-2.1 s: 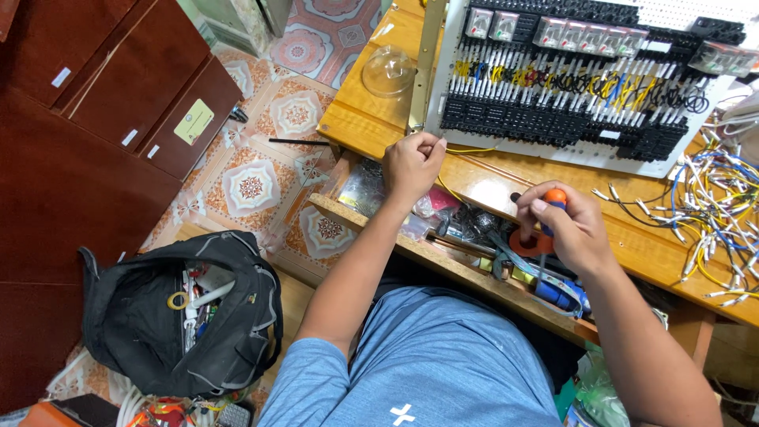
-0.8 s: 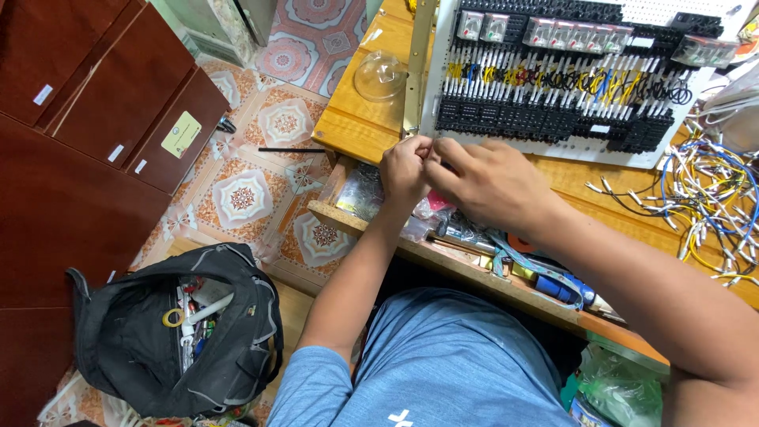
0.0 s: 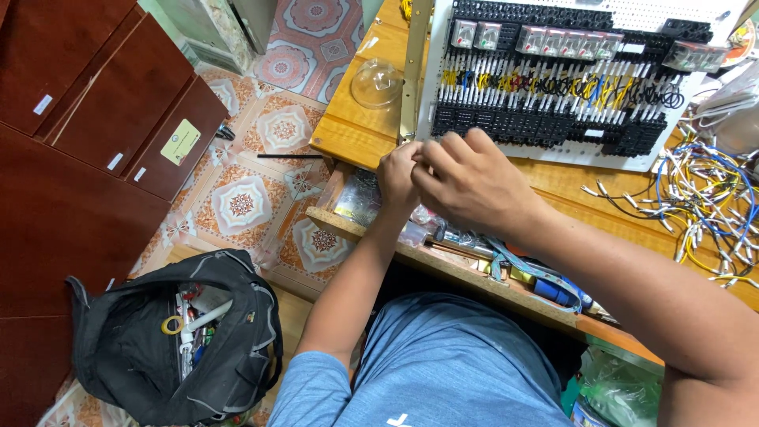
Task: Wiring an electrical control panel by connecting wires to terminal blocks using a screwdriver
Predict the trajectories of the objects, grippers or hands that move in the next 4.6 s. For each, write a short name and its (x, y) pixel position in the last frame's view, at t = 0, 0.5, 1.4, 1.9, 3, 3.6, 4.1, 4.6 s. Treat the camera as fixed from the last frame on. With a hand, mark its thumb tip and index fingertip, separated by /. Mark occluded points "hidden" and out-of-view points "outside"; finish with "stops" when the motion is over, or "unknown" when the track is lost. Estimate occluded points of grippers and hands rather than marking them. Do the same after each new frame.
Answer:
orange and blue screwdriver: (462, 151) (483, 144) (480, 157) (462, 172) hidden hidden hidden hidden
left hand: (430, 163)/(430, 160) (433, 155)/(434, 158) (437, 149)/(436, 155) (437, 148)/(436, 154) (427, 153)/(426, 154) (432, 155)/(430, 154) (432, 154)/(431, 154) (422, 157)/(429, 153)
right hand: (419, 179)/(424, 169) (484, 167)/(484, 164) (485, 173)/(483, 173) (446, 180)/(453, 176) (430, 174)/(425, 159) (428, 182)/(429, 167) (427, 180)/(445, 174) (431, 174)/(439, 166)

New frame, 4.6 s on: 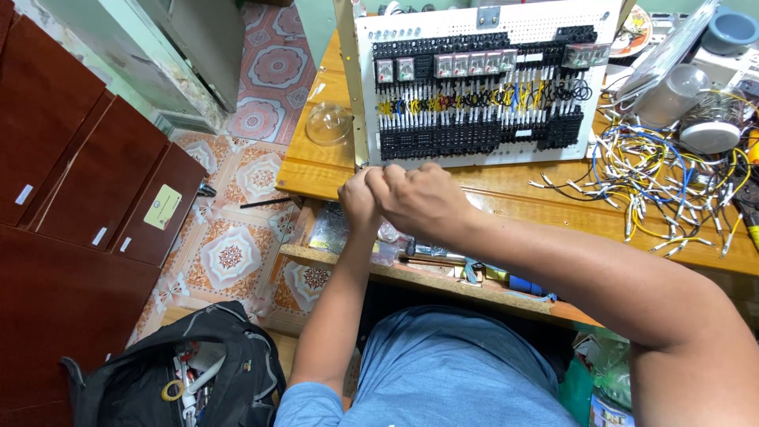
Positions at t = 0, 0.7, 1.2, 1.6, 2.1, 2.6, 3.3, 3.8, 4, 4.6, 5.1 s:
orange and blue screwdriver: hidden (471, 230) (476, 225) (478, 214) (472, 211) (473, 211) (484, 213) (482, 214) (484, 213) (496, 213) (532, 184)
short yellow wire with white ends: hidden (409, 208) (410, 203) (425, 180) (426, 178) (407, 179) (404, 178) (406, 179) (405, 178) (401, 178) (397, 180)
left hand: (381, 183)/(386, 179) (395, 178)/(387, 174) (392, 178)/(387, 174) (395, 177)/(392, 179) (392, 175)/(389, 178) (451, 188)/(454, 174) (453, 177)/(451, 171) (454, 182)/(454, 177) (454, 183)/(453, 178) (452, 178)/(442, 183) (450, 178)/(443, 187)
right hand: (382, 198)/(388, 190) (424, 202)/(423, 196) (436, 201)/(435, 205) (456, 182)/(455, 184) (456, 176)/(458, 176) (456, 178)/(456, 176) (463, 169)/(463, 169) (458, 175)/(462, 173) (458, 176)/(459, 170) (469, 185)/(465, 172) (517, 163)/(521, 154)

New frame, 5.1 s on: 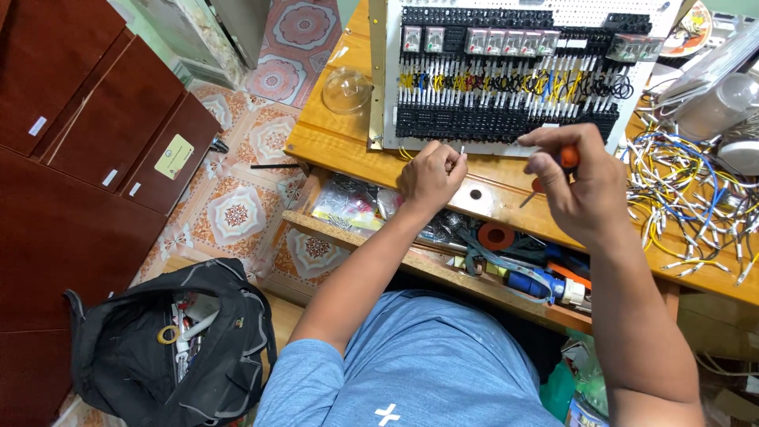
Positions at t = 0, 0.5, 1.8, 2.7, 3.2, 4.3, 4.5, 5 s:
orange and blue screwdriver: (548, 176) (500, 168) (482, 157) (481, 161) (479, 157) stops
right hand: (535, 150)/(542, 142) (491, 183)/(502, 183) (482, 174)/(477, 170) (479, 177)/(477, 176) (479, 176)/(470, 166) (475, 169)/(470, 159) stops

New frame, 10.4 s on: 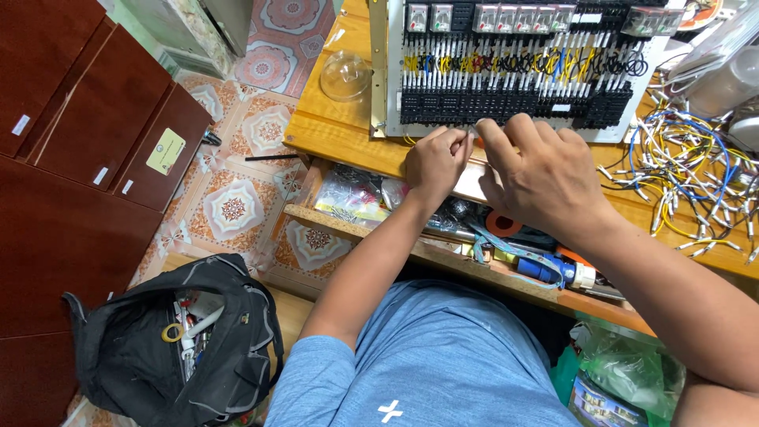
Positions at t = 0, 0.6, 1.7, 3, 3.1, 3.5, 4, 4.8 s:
orange and blue screwdriver: hidden hidden hidden (650, 204) (687, 230) (696, 249) outside outside
short yellow wire with white ends: (410, 141) (411, 141) (441, 144) (450, 150) stops
short yellow wire with white ends: hidden hidden hidden hidden hidden (678, 232) (728, 179) (758, 160)
left hand: (469, 138)/(468, 144) (469, 140)/(468, 143) (423, 151)/(418, 145) (417, 145)/(413, 138) (418, 144)/(414, 140) (414, 141)/(412, 139) stops
right hand: (488, 162)/(486, 121) (483, 164)/(484, 138) (464, 157)/(473, 149) (631, 206)/(629, 179) (657, 229)/(658, 203) (671, 248)/(670, 226) (756, 168)/(753, 168) outside

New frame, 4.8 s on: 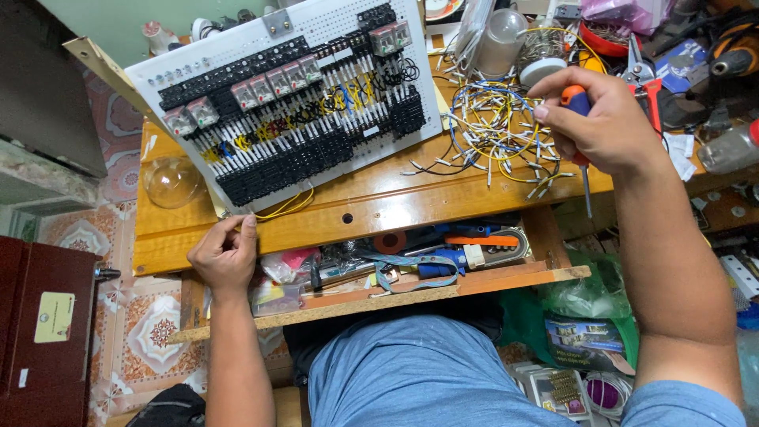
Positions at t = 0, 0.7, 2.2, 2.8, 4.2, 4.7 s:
orange and blue screwdriver: (581, 142) (387, 226) (384, 236) (382, 239) (246, 244) hidden
short yellow wire with white ends: (288, 208) (260, 220) (260, 220) (260, 220) (260, 220) hidden
short yellow wire with white ends: (510, 119) (322, 236) (309, 258) (295, 250) (293, 250) (285, 253)
left hand: (248, 216)/(244, 219) (274, 228)/(281, 211) (274, 233)/(274, 226) (252, 216)/(252, 224) (250, 214)/(252, 226) (244, 221)/(246, 229)
right hand: (532, 110)/(533, 97) (349, 203)/(345, 192) (337, 228)/(334, 214) (340, 232)/(334, 218) (246, 249)/(245, 249) (233, 260)/(220, 257)

